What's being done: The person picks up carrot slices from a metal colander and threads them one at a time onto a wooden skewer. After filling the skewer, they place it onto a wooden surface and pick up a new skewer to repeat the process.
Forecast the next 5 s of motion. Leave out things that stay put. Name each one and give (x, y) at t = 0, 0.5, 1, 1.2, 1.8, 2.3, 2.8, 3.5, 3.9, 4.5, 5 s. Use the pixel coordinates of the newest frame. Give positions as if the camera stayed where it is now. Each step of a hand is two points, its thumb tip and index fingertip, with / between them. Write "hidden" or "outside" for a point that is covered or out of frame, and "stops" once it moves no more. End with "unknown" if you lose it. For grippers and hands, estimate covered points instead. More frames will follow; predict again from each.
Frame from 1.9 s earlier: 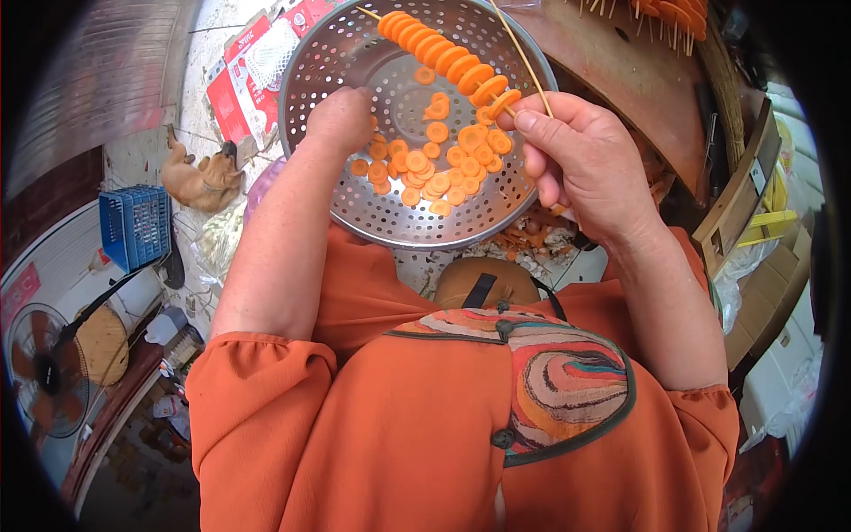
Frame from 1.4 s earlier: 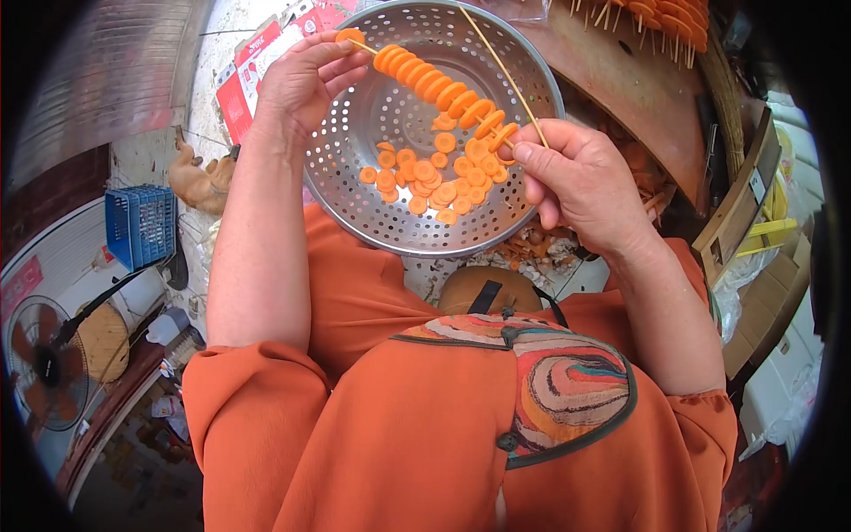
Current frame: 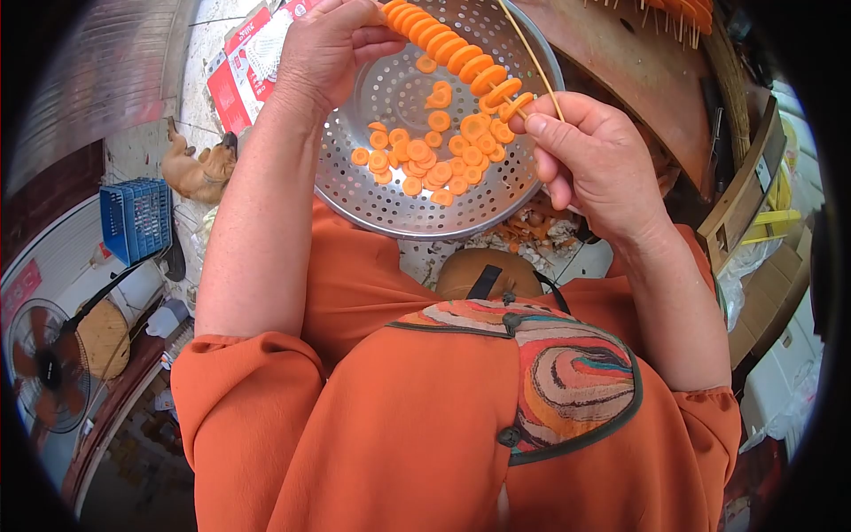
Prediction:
wooden skewer full of carrot slices: (463, 59) (466, 84) (469, 130) (470, 118) (494, 94) (540, 62) (520, 74) (497, 70) (504, 63) (548, 48) (542, 55)
thin wooden skewer: (533, 60) (538, 82) (530, 107) (545, 104) (572, 94) (612, 76) (588, 76) (572, 76) (586, 75) (623, 77) (615, 80)
round carrot slice: (392, 7) (391, 38) (389, 87) (387, 66) hidden hidden hidden hidden hidden hidden hidden
round carrot slice: hidden hidden (366, 56) (345, 32) (407, 24) (475, 1) (453, 17) (416, 1) hidden hidden hidden
round carrot slice: hidden hidden hidden hidden hidden (430, 63) (418, 37) outside outside hidden hidden
left hand: (376, 1)/outside (383, 153)/(365, 150) (373, 75)/(364, 64) (344, 42)/(337, 31) (391, 22)/(400, 16) (426, 42)/(416, 35) (427, 34)/(419, 27) outside outside (481, 93)/(472, 74) (494, 104)/(482, 88)
right hand: (532, 118)/(523, 135) (533, 138)/(529, 164) (537, 179)/(535, 201) (552, 184)/(541, 199) (568, 174)/(559, 191) (602, 140)/(584, 153) (584, 142)/(573, 162) (568, 149)/(558, 166) (580, 144)/(567, 157) (611, 125)/(588, 136) (606, 126)/(584, 142)

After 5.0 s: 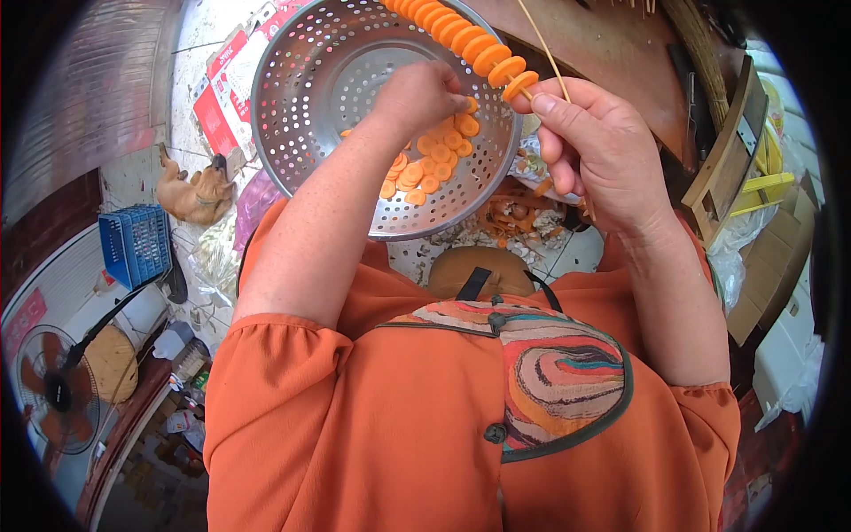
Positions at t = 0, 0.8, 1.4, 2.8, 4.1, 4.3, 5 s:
wooden skewer full of carrot slices: (465, 39) (443, 55) (437, 55) (488, 2) hidden hidden hidden
thin wooden skewer: (545, 48) (521, 46) (512, 48) (575, 31) outside (474, 79) (465, 91)
round carrot slice: hidden (342, 2) outside outside hidden hidden hidden
left hand: (455, 99)/(442, 85) (340, 7)/outside outside (446, 70)/(439, 66) (389, 85)/(387, 68) (378, 120)/(380, 106) (425, 130)/(421, 118)
right hand: (542, 95)/(525, 117) (526, 113)/(516, 133) (519, 115)/(510, 134) (567, 71)/(545, 80) (575, 29)/(560, 16) (512, 117)/(491, 106) (495, 121)/(482, 115)

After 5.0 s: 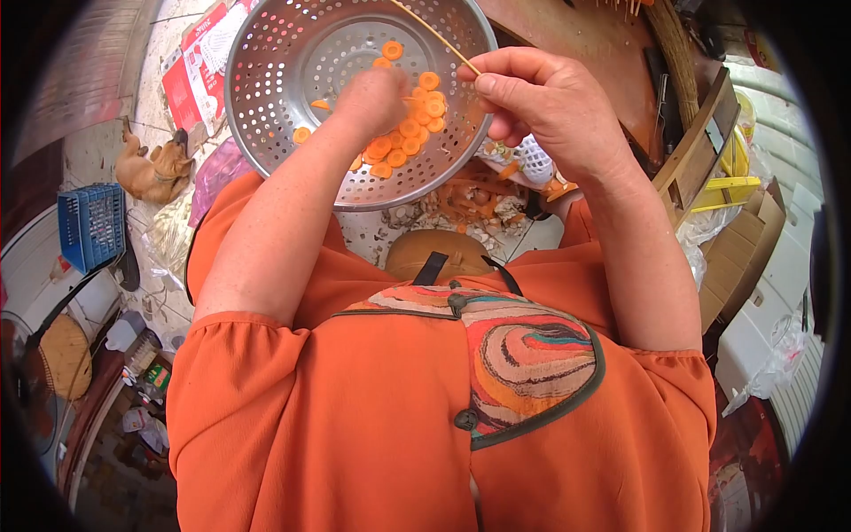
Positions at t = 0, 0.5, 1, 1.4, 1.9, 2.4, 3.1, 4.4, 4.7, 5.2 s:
thin wooden skewer: (456, 53) (545, 26) (475, 51) (450, 40) (471, 32) (509, 23) (466, 41) (481, 39) (455, 47) (442, 39)
left hand: (398, 105)/(395, 93) (415, 27)/(414, 20) (343, 105)/(339, 91) (385, 82)/(365, 72) (402, 76)/(387, 74) (417, 66)/(414, 61) (377, 126)/(380, 116) (408, 70)/(405, 53) outside outside
right hand: (484, 82)/(469, 79) (559, 28)/(535, 27) (495, 75)/(483, 71) (472, 69)/(463, 68) (483, 53)/(470, 49) (516, 30)/(502, 29) (478, 59)/(464, 56) (504, 74)/(488, 73) (489, 82)/(478, 84) (487, 77)/(470, 82)

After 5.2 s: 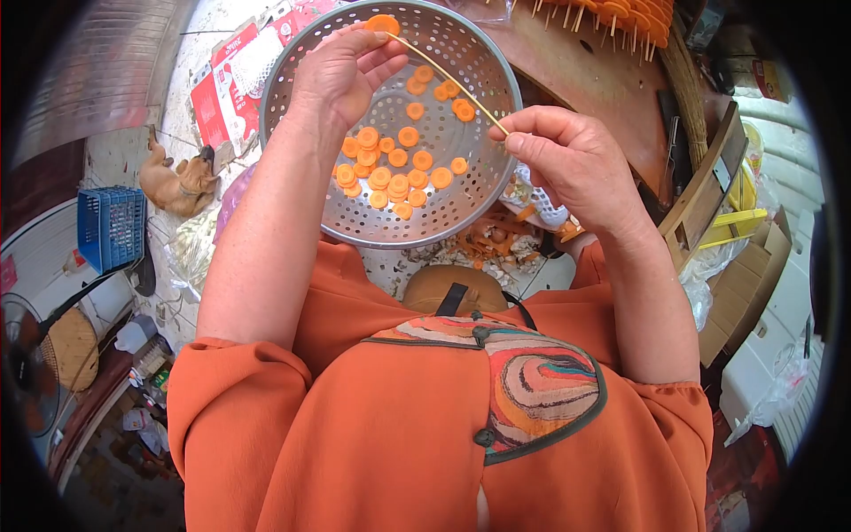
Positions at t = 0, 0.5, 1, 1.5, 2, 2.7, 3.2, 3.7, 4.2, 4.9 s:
thin wooden skewer: (475, 101) (479, 103) (494, 91) (509, 105) (485, 84) hidden hidden (481, 99) stops
round carrot slice: (382, 25) (391, 24) (506, 95) (506, 94) (496, 95) (490, 105) (485, 111) (490, 106) (487, 106) (489, 113)
left hand: (379, 29)/(380, 25) (387, 29)/(383, 24) (505, 101)/(496, 92) (500, 94)/(491, 89) outside (235, 525)/(224, 471) (417, 157)/(393, 165) (407, 158)/(399, 145) (408, 168)/(415, 160) (412, 179)/(407, 163)
right hand: (513, 140)/(497, 142) (514, 142)/(501, 145) (516, 115)/(508, 124) (517, 113)/(509, 117) (506, 106)/(496, 111) (498, 116)/(495, 126) (507, 116)/(504, 126) (506, 120)/(500, 128) (502, 120)/(497, 128) (498, 128)/(491, 135)

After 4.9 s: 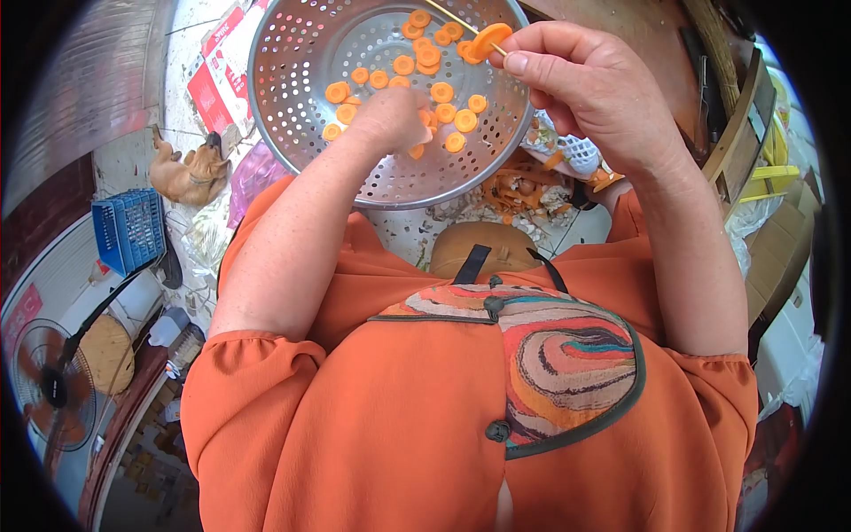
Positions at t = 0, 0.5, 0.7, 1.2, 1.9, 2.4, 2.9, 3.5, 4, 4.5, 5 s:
thin wooden skewer: (473, 29) (452, 45) (450, 47) (446, 41) (463, 23) (482, 14) (491, 12) (459, 32) (445, 37) (471, 3) outside
round carrot slice: (491, 40) (486, 64) (489, 68) (488, 65) (495, 44) (507, 34) (508, 24) (497, 55) (485, 60) (500, 26) (506, 12)
round carrot slice: hidden (379, 17) outside outside outside (490, 17) (490, 8) (475, 40) (463, 46) (479, 11) outside
round carrot slice: hidden hidden hidden hidden hidden hidden (466, 120) outside outside outside outside
left hand: (424, 133)/(416, 116) (377, 19)/(350, 3) (342, 3)/outside outside (413, 0)/outside (471, 23)/(473, 11) (457, 125)/(456, 109) outside outside outside (399, 15)/(397, 13)
right hand: (504, 55)/(499, 66) (509, 81)/(504, 89) (513, 85)/(507, 95) (507, 78)/(502, 88) (510, 61)/(506, 71) (524, 48)/(518, 58) (527, 42)/(519, 54) (516, 72)/(510, 85) (503, 74)/(498, 87) (514, 41)/(509, 54) (522, 26)/(516, 41)

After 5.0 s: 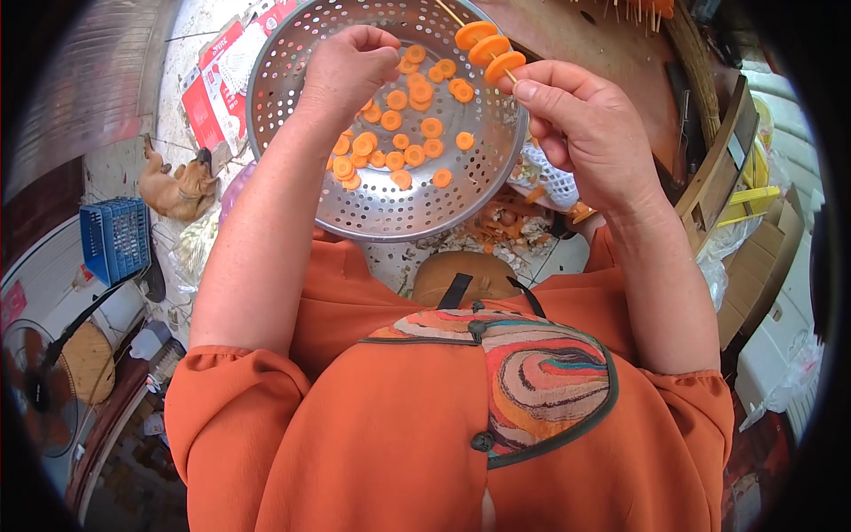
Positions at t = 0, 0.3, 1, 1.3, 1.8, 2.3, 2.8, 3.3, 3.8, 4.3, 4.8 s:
thin wooden skewer: (487, 51) (481, 53) (446, 74) (441, 74) (470, 45) (476, 42) (466, 51) (438, 72) (444, 73) (469, 51) (466, 50)
round carrot slice: (504, 66) (498, 70) (479, 100) (473, 99) (495, 71) (498, 63) (490, 71) (474, 96) (476, 97) (492, 75) (489, 71)
round carrot slice: (489, 49) (483, 53) (459, 83) (455, 84) (477, 52) (480, 44) (473, 55) (454, 82) (457, 82) (475, 58) (472, 54)
round carrot slice: (476, 35) (469, 40) (443, 69) (438, 70) (463, 36) (468, 30) (458, 40) (435, 68) (440, 67) (462, 42) (459, 39)
round carrot slice: hidden hidden outside outside (452, 19) (454, 17) (446, 28) (420, 55) (426, 54) (450, 29) (446, 28)
round carrot slice: hidden hidden hidden hidden hidden hidden hidden outside outside (439, 13) (432, 15)
left hand: (399, 54)/(396, 50) (425, 97)/(401, 95) outside outside (432, 17)/(431, 15) (395, 53)/(392, 49) (417, 110)/(404, 95) (309, 6)/(311, 0) outside (411, 16)/(416, 11) (424, 127)/(431, 112)
right hand: (518, 83)/(510, 95) (513, 87)/(505, 100) (495, 116)/(489, 128) (489, 115)/(486, 128) (506, 86)/(497, 97) (511, 78)/(501, 89) (507, 91)/(497, 104) (489, 114)/(483, 125) (489, 110)/(484, 122) (504, 89)/(496, 100) (505, 86)/(494, 99)

